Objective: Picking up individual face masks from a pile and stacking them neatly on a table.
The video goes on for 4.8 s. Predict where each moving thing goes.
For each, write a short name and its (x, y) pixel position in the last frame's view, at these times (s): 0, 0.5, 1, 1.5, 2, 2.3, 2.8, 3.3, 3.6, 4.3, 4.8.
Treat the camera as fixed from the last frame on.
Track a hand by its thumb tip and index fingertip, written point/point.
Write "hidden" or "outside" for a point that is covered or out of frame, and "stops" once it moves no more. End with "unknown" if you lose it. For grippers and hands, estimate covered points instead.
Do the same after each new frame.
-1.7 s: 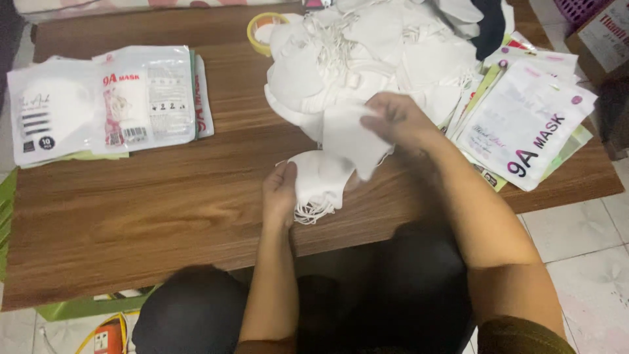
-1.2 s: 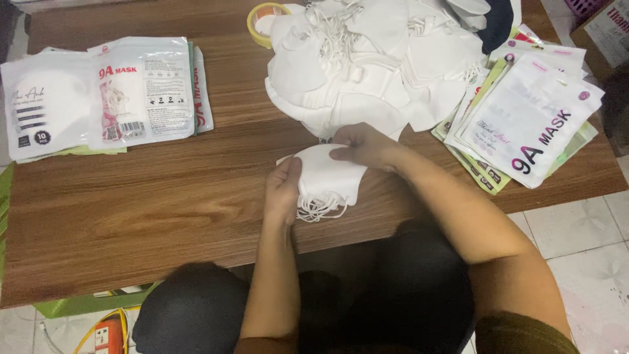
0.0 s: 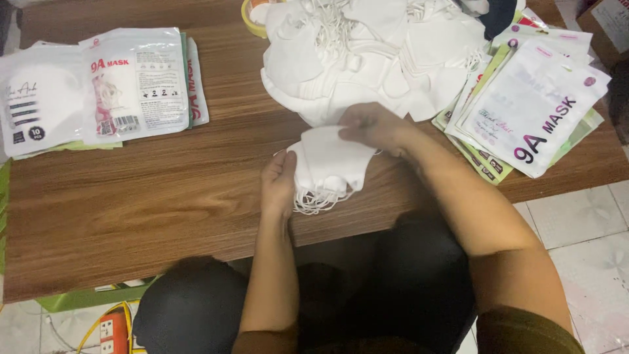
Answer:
white face mask: (334, 157) (325, 169) (322, 168) (323, 167) hidden hidden hidden hidden hidden hidden hidden
white face mask: hidden hidden (354, 112) (365, 111) (331, 165) (327, 165) (325, 163) (314, 158) (315, 159) hidden hidden
white face mask: hidden hidden hidden hidden hidden hidden hidden (357, 107) (360, 104) (320, 160) (317, 157)
right hand: (343, 132)/(340, 127) (330, 148)/(332, 146) (378, 115)/(376, 93) (381, 94)/(381, 83) (343, 147)/(345, 134) (342, 151)/(342, 142) (355, 120)/(356, 109) (375, 109)/(380, 94) (383, 89)/(380, 83) (334, 142)/(334, 140) (360, 110)/(365, 90)

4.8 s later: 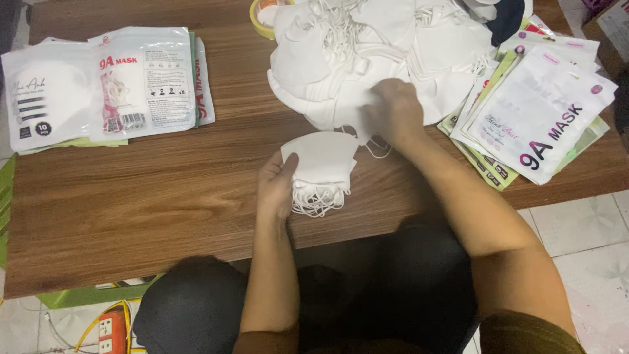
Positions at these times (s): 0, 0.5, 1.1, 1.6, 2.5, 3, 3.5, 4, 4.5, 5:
stack of white face masks: (321, 171) (320, 172) (321, 175) (224, 171) (320, 170) (321, 172) (319, 171) (321, 170) stops
white face mask: (356, 107) (366, 97) (323, 163) hidden hidden hidden hidden hidden hidden hidden
white face mask: hidden hidden hidden hidden (367, 104) (366, 106) (368, 100) (325, 160) stops
left hand: (292, 155)/(295, 148) (293, 158)/(293, 147) (296, 156)/(299, 151) (245, 153)/(261, 132) (298, 157)/(293, 143) (300, 158)/(301, 149) (297, 158)/(299, 148) (288, 155)/(294, 147) (307, 164)/(303, 138) (305, 166)/(309, 149)
right hand: (366, 111)/(372, 92) (387, 82)/(387, 78) (333, 146)/(331, 137) (315, 169)/(322, 141) (387, 102)/(389, 86) (383, 105)/(388, 88) (384, 89)/(390, 79) (339, 145)/(339, 133) (356, 120)/(354, 112) (376, 109)/(384, 81)

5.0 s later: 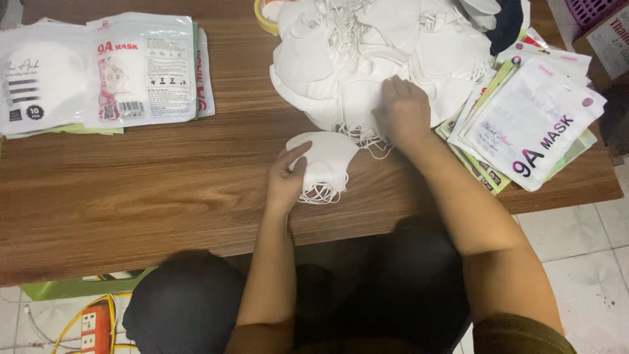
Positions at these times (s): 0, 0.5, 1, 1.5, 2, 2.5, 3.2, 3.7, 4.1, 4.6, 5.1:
stack of white face masks: (323, 165) (313, 170) (322, 166) (324, 159) (317, 142) (316, 148) (315, 152) (308, 146) (303, 143) (302, 143) (310, 151)
white face mask: (362, 104) (348, 126) (326, 162) (328, 156) (319, 137) hidden hidden hidden hidden hidden hidden
white face mask: hidden hidden hidden (361, 99) (375, 93) (319, 140) (317, 146) (311, 138) (306, 136) (303, 135) hidden
white face mask: hidden hidden hidden hidden hidden hidden hidden hidden (359, 100) (365, 91) (313, 144)
left hand: (304, 163)/(309, 146) (300, 157)/(305, 145) (303, 153)/(306, 147) (306, 145)/(309, 140) (299, 118)/(301, 116) (281, 121)/(295, 117) (285, 129)/(299, 126) (281, 125)/(294, 122) (269, 118)/(281, 112) (268, 118)/(278, 115) (280, 127)/(289, 122)
right hand: (376, 110)/(385, 82) (360, 112)/(363, 103) (359, 117)/(358, 97) (378, 108)/(385, 80) (391, 83)/(398, 73) (340, 128)/(341, 121) (334, 137)/(333, 128) (355, 104)/(357, 96) (375, 101)/(381, 76) (381, 85)/(389, 73) (329, 133)/(329, 123)

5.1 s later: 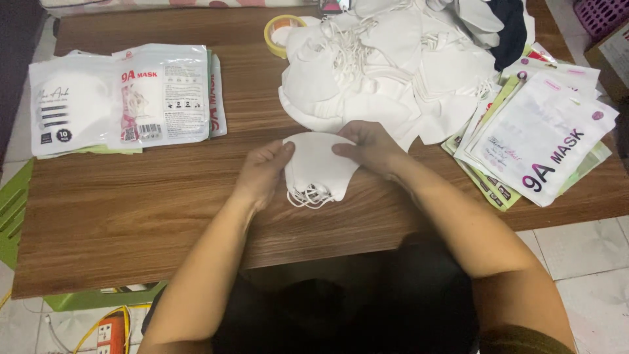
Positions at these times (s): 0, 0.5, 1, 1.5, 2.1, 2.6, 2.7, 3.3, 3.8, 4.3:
stack of white face masks: (317, 168) (315, 166) (312, 161) (307, 159) (314, 166) (311, 164) (312, 165) (310, 169) (310, 160) (229, 122)
white face mask: (320, 161) (317, 159) (314, 155) (307, 152) hidden hidden hidden hidden hidden hidden
white face mask: hidden hidden (363, 112) (362, 104) (317, 159) (313, 157) (314, 158) hidden hidden hidden
white face mask: hidden hidden hidden hidden (365, 114) (365, 114) (364, 117) (323, 147) (312, 152) hidden
left hand: (289, 146)/(298, 141) (290, 146)/(297, 139) (282, 141)/(289, 133) (278, 140)/(284, 132) (292, 148)/(297, 141) (284, 144)/(290, 137) (285, 144)/(290, 137) (286, 145)/(292, 135) (289, 142)/(282, 115) (209, 128)/(204, 108)
right hand: (336, 151)/(337, 140) (367, 121)/(366, 108) (378, 119)/(385, 85) (378, 102)/(383, 94) (329, 147)/(330, 140) (380, 126)/(392, 91) (382, 125)/(388, 97) (341, 133)/(344, 128) (326, 154)/(332, 129) (328, 156)/(337, 136)

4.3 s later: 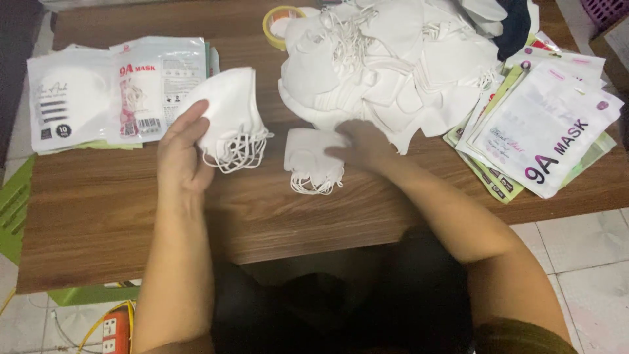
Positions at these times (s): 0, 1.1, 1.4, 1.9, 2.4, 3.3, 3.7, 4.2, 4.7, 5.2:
stack of white face masks: (226, 116) (295, 156) (301, 160) (298, 161) (305, 161) (303, 164) (311, 161) stops
white face mask: hidden (368, 100) (367, 102) (327, 152) (309, 154) hidden hidden hidden hidden hidden
white face mask: hidden hidden hidden hidden (374, 106) (335, 148) (318, 153) (310, 154) (316, 153) (315, 154)
left hand: (207, 122)/(201, 102) (288, 146)/(289, 136) (295, 150)/(297, 142) (292, 142)/(291, 138) (285, 143)/(288, 141) (292, 144)/(300, 142) (284, 138)/(300, 141) (295, 146)/(302, 143) (289, 143)/(299, 142) (288, 142)/(298, 142)
right hand: (327, 150)/(337, 129) (389, 109)/(389, 82) (391, 107)/(388, 79) (341, 137)/(338, 130) (385, 105)/(395, 75) (345, 129)/(349, 122) (325, 141)/(330, 135) (360, 114)/(362, 107) (388, 110)/(396, 85) (392, 100)/(392, 89)

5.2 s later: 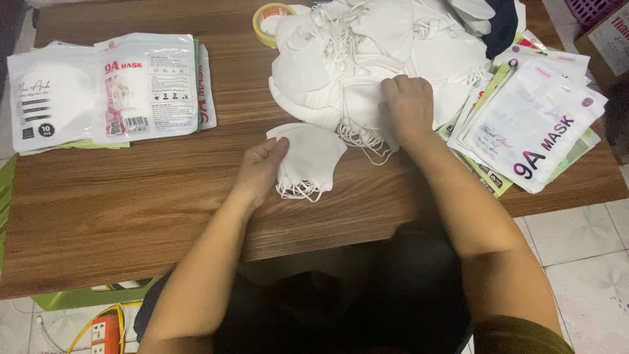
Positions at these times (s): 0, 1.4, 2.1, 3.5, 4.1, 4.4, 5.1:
stack of white face masks: (307, 159) (311, 166) (313, 163) (312, 165) (322, 170) (317, 170) (314, 171)
white face mask: (366, 105) (318, 160) (317, 156) hidden hidden hidden hidden
white face mask: hidden (370, 100) (366, 102) (316, 158) (325, 165) (320, 165) (317, 166)
left hand: (283, 142)/(293, 142) (293, 147)/(300, 147) (288, 146)/(296, 145) (293, 145)/(299, 143) (302, 154)/(306, 152) stops
right hand: (386, 100)/(385, 89) (327, 143)/(329, 134) (382, 109)/(388, 84) (326, 159)/(328, 139) (385, 111)/(399, 79) (383, 114)/(395, 83) (385, 113)/(392, 94)

